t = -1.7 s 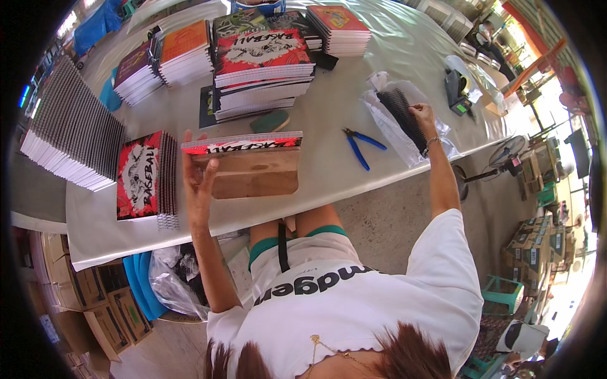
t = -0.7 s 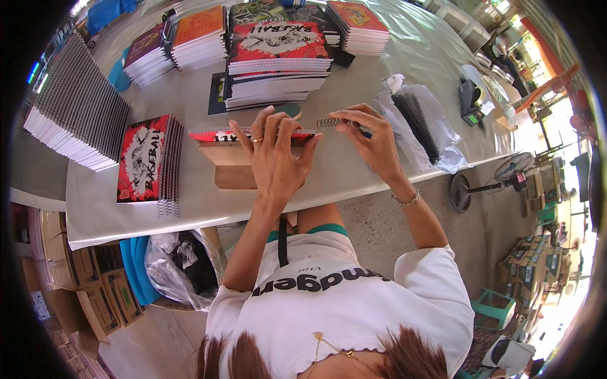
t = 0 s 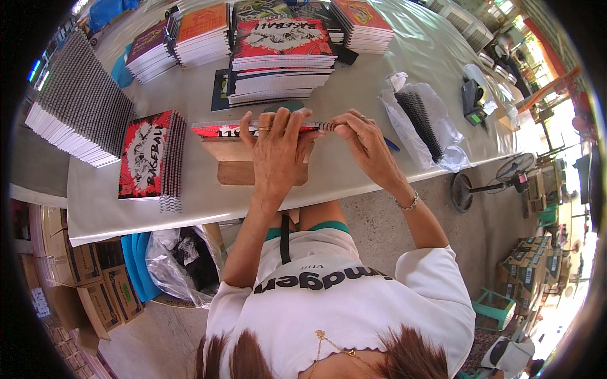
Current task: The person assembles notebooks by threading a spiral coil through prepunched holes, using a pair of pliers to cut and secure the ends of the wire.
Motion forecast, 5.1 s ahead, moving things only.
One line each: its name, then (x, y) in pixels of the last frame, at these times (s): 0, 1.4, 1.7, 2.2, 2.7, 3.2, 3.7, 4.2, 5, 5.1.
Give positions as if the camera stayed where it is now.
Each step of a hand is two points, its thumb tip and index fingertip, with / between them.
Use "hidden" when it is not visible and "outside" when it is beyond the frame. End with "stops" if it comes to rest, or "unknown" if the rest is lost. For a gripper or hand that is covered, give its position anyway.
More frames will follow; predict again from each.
black spiral coil: (332, 127) (352, 146) (354, 153) (341, 149) (336, 138) (325, 142) (343, 154) (320, 154) (316, 149) (313, 145)
teal rubber pad: (289, 105) (328, 118) (331, 121) (333, 146) (319, 130) (310, 125) (304, 141) (292, 121) (278, 118) (272, 120)
wooden stand: (252, 163) (246, 164) (247, 166) (259, 171) (260, 168) (262, 166) (269, 166) (277, 167) (269, 171) (267, 172)
left hand: (313, 129)/(304, 118) (318, 147)/(314, 135) (317, 146)/(312, 132) (300, 147)/(279, 131) (300, 148)/(279, 134) (298, 149)/(282, 137) (292, 144)/(275, 124) (283, 148)/(255, 111) (283, 146)/(245, 104) (281, 146)/(242, 103)
right hand: (335, 134)/(335, 128) (343, 111)/(315, 106) (347, 111)/(316, 107) (375, 127)/(321, 113) (326, 145)/(304, 121) (312, 136)/(301, 116) (303, 155)/(284, 120) (281, 142)/(282, 118) (275, 140)/(272, 117) (276, 136)/(273, 114)

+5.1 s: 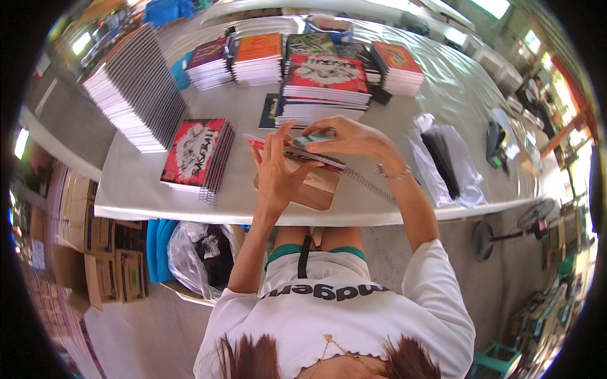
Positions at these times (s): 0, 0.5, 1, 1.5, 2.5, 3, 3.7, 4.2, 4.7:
red Baseball notebook: (296, 153) (297, 153) (300, 152) (300, 152) (298, 150) (287, 154) (296, 149) (320, 152) (320, 153)
black spiral coil: (343, 169) (343, 162) (338, 157) (330, 151) (325, 148) (308, 152) (310, 145) (331, 144) (330, 146)
teal rubber pad: (313, 139) (313, 139) (321, 125) (325, 129) (314, 131) (285, 137) (295, 130) (343, 136) (343, 136)
blue-handled pliers: (398, 179) (398, 179) (398, 179) (398, 179) hidden hidden hidden (395, 174) (310, 183)
wooden stand: (302, 185) (305, 184) (302, 181) (300, 183) (297, 180) (288, 183) (296, 180) (319, 181) (317, 178)
left hand: (317, 165)/(290, 122) (298, 156)/(277, 132) (294, 150)/(270, 133) (289, 147)/(268, 131) (273, 140)/(258, 119) (257, 143)/(248, 124) (265, 139)/(261, 124) (283, 157)/(275, 146) (277, 158)/(275, 150)
right hand: (314, 155)/(313, 138) (311, 149)/(309, 133) (316, 131)/(315, 124) (317, 151)/(325, 137) (303, 126)/(304, 128) (268, 130)/(273, 132) (289, 133)/(292, 130) (390, 180)/(401, 164) (308, 195)/(319, 164)

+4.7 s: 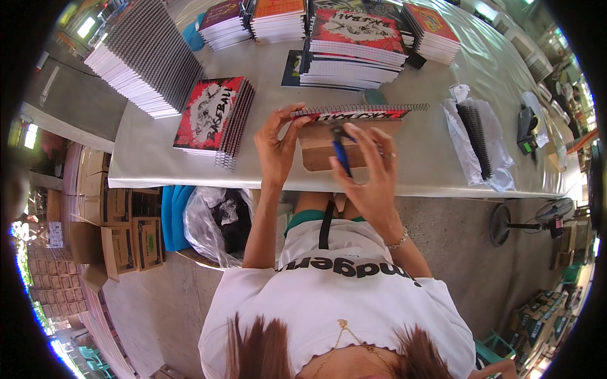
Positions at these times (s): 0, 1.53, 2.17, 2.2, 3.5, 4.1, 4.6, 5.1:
red Baseball notebook: (351, 115) (202, 106) (212, 112) (211, 115) (211, 110) stops
red Baseball notebook: (358, 29) (358, 29) (358, 29) (358, 29) (338, 115) (321, 107) (316, 106) (327, 107)
black spiral coil: (362, 108) (231, 118) (235, 120) (234, 122) (233, 117) stops
blue-handled pliers: (340, 149) (421, 136) (431, 147) stops
left hand: (302, 118)/(300, 110) (161, 126)/(162, 126) (176, 136)/(172, 137) (176, 138)/(171, 138) (305, 127)/(287, 104) (281, 106)/(274, 82) (267, 98)/(244, 80) (300, 115)/(282, 96)
right hand: (337, 161)/(352, 128) (420, 139)/(424, 125) (413, 44)/(411, 44) (407, 40)/(405, 42) (402, 139)/(404, 120) (466, 126)/(470, 126) (462, 126)/(469, 128) (480, 121)/(480, 120)

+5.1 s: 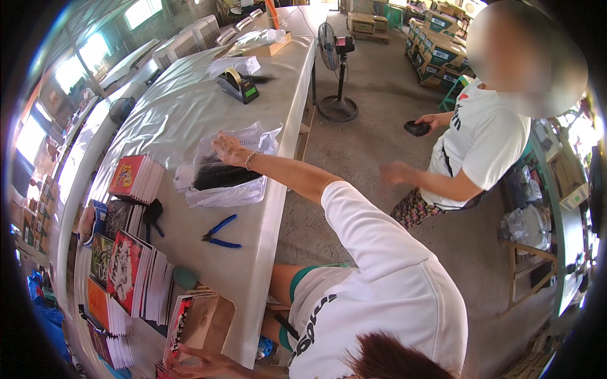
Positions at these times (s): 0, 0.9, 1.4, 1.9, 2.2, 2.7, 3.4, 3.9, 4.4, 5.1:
black spiral coil: (224, 152) (189, 261) (187, 273) (186, 277) (217, 282) (211, 284) (213, 277) (201, 290) (197, 291) (206, 291)
teal rubber pad: (185, 278) (185, 278) (185, 278) (185, 278) (185, 278) (188, 267) (197, 261) (180, 285) (177, 299) (177, 306)
wooden stand: (208, 325) (208, 325) (208, 325) (208, 325) (201, 339) (201, 344) (203, 342) (208, 335) stops
left hand: (184, 350)/(169, 356) (195, 285)/(172, 295) (192, 287)/(182, 298) (189, 292)/(179, 292) (198, 299)/(190, 296) (198, 299)/(189, 298) (200, 295)/(190, 294) (198, 302)/(182, 311) (198, 307)/(186, 316) (200, 308)/(174, 316)
right hand: (215, 151)/(215, 150) (190, 271)/(182, 267) (189, 279)/(179, 278) (184, 283)/(182, 279) (193, 273)/(186, 277) (210, 269)/(190, 277) (212, 267)/(191, 268) (180, 276)/(175, 284) (194, 302)/(178, 301) (188, 313)/(181, 306)

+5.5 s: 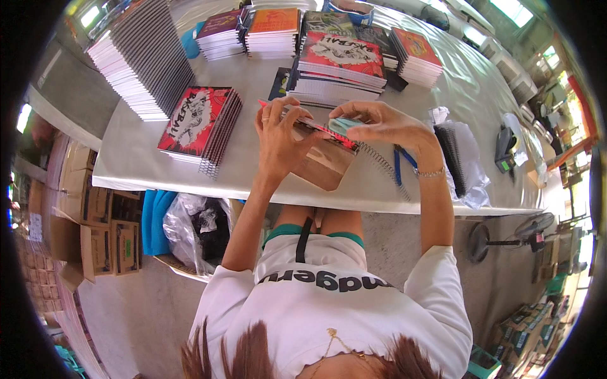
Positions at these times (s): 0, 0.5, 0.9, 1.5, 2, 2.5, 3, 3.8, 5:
red Baseball notebook: (311, 128) (313, 126) (308, 127) (310, 127) (314, 128) (312, 122) (312, 126) (309, 122) (327, 133)
black spiral coil: (366, 149) (368, 145) (366, 155) (363, 151) (350, 138) (342, 128) (339, 131) (326, 125) (338, 127)
teal rubber pad: (346, 125) (345, 122) (341, 128) (325, 124) (321, 106) (303, 105) (303, 106) (288, 102) (349, 119)
left hand: (322, 136)/(308, 116) (323, 132)/(307, 117) (320, 135)/(304, 119) (320, 129)/(303, 111) (319, 130)/(299, 103) (295, 119)/(279, 102) (290, 115)/(276, 104) (276, 108)/(273, 91) (293, 131)/(290, 120)
right hand: (353, 131)/(334, 118) (348, 131)/(332, 118) (336, 130)/(330, 116) (323, 128)/(318, 111) (315, 116)/(315, 99) (310, 110)/(307, 99) (299, 102)/(290, 97) (290, 91)/(285, 94) (393, 169)/(417, 158)

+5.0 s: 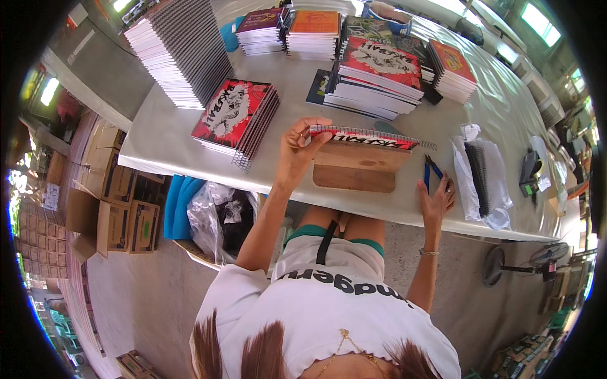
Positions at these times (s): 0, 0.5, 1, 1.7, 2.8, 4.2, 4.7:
red Baseball notebook: (362, 139) (366, 141) (362, 139) (356, 139) (358, 139) (361, 141) (319, 64)
black spiral coil: (374, 135) (376, 138) (372, 134) (367, 133) (369, 135) (370, 135) (342, 120)
blue-handled pliers: (432, 171) (458, 177) (422, 172) (376, 179) (329, 164) (428, 170) (428, 170)
left hand: (330, 133)/(327, 122) (326, 139)/(327, 127) (325, 136)/(327, 127) (328, 139)/(326, 123) (318, 136)/(321, 128) (318, 143)/(321, 130) (258, 115)/(246, 94)
right hand: (421, 181)/(445, 172) (454, 187)/(461, 178) (416, 182)/(430, 164) (366, 188)/(392, 159) (318, 193)/(342, 159) (446, 153)/(465, 144) (352, 48)/(355, 40)

